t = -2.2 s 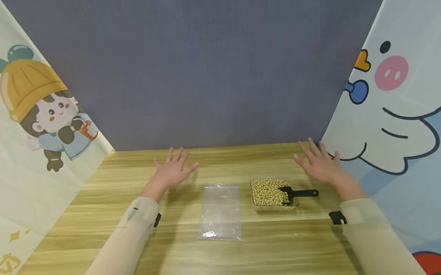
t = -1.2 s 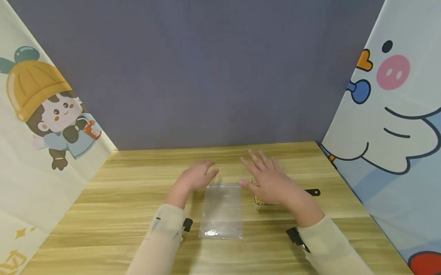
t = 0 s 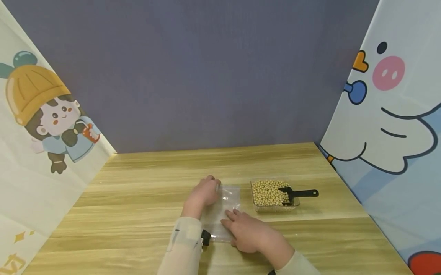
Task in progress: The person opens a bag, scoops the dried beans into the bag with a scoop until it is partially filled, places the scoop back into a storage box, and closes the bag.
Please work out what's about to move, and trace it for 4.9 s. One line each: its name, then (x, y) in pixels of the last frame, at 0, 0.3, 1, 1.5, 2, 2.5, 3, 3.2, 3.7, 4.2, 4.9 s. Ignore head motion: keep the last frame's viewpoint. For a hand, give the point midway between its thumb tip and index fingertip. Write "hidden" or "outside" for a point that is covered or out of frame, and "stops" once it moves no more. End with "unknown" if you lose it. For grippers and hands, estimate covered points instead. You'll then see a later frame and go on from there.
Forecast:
clear plastic zip bag: (223, 211) (223, 211) (221, 198) (226, 180) (231, 177) (230, 177) (230, 186) (234, 195) (238, 198) stops
left hand: (220, 190) (220, 189) (212, 173) (227, 176) (234, 178) (234, 181) (237, 190) (239, 194) (239, 191) (240, 188) (234, 190)
right hand: (227, 235) (229, 235) (230, 218) (230, 182) (235, 181) (238, 185) (236, 195) (235, 195) (238, 193) (242, 194) (243, 191)

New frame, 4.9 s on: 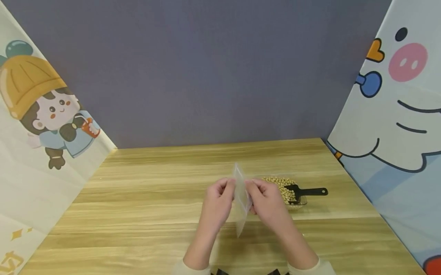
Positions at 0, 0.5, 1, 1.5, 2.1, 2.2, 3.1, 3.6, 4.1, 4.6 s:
clear plastic zip bag: (240, 200) (235, 198) (237, 202) (237, 202) (236, 201) (235, 201) (232, 193) (235, 188) (235, 186) (232, 190)
left hand: (237, 189) (224, 192) (249, 193) (243, 189) (247, 191) (248, 191) (243, 183) (244, 184) (243, 181) (241, 179)
right hand: (247, 190) (259, 189) (252, 193) (247, 195) (244, 192) (243, 193) (242, 184) (238, 205) (232, 205) (236, 193)

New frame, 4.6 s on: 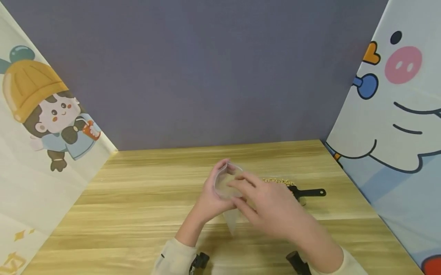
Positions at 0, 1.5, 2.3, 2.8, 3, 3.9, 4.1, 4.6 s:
clear plastic zip bag: (229, 191) (216, 189) (215, 188) (210, 186) (208, 186) (215, 186) (215, 186) (219, 187)
black plastic scoop: (302, 193) (300, 187) (306, 183) (300, 188) (296, 189) (289, 189) (291, 189) (295, 185)
left hand: (239, 181) (223, 173) (222, 173) (216, 171) (213, 170) (221, 170) (221, 170) (226, 171)
right hand: (234, 194) (315, 188) (326, 181) (318, 188) (314, 189) (304, 192) (307, 190) (314, 186)

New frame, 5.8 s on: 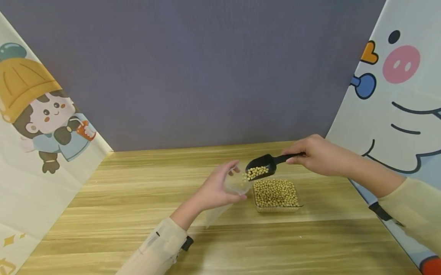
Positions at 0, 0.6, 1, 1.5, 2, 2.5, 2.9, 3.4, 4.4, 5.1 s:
black plastic scoop: (268, 165) (274, 166) (304, 173) (300, 177) (292, 181) (286, 184) (290, 186) (297, 185) (276, 165) (277, 169)
left hand: (244, 180) (247, 181) (245, 177) (241, 177) (241, 176) (242, 176) (243, 176) (246, 176) (252, 178) (255, 182)
right hand: (287, 160) (292, 162) (321, 169) (318, 173) (308, 179) (300, 183) (306, 184) (315, 184) (295, 160) (294, 164)

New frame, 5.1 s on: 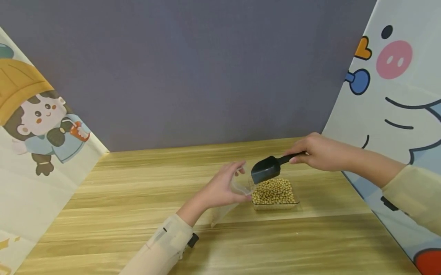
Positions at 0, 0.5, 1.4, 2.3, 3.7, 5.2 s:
black plastic scoop: (272, 167) (285, 164) (296, 189) (285, 193) (287, 165) (268, 163)
left hand: (251, 180) (247, 178) (244, 175) (242, 174) (243, 173) (248, 177)
right hand: (289, 162) (303, 159) (314, 186) (298, 196) (299, 166) (278, 160)

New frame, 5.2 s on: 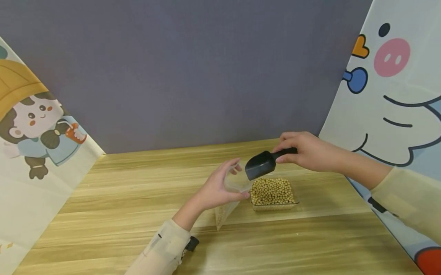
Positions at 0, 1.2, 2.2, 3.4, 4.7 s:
clear plastic zip bag: (229, 195) (223, 190) (223, 189) (223, 189) (226, 196)
black plastic scoop: (267, 163) (298, 179) (281, 187) (280, 187) (263, 164)
left hand: (247, 178) (234, 172) (231, 172) (231, 171) (241, 179)
right hand: (277, 160) (308, 177) (290, 188) (291, 188) (276, 161)

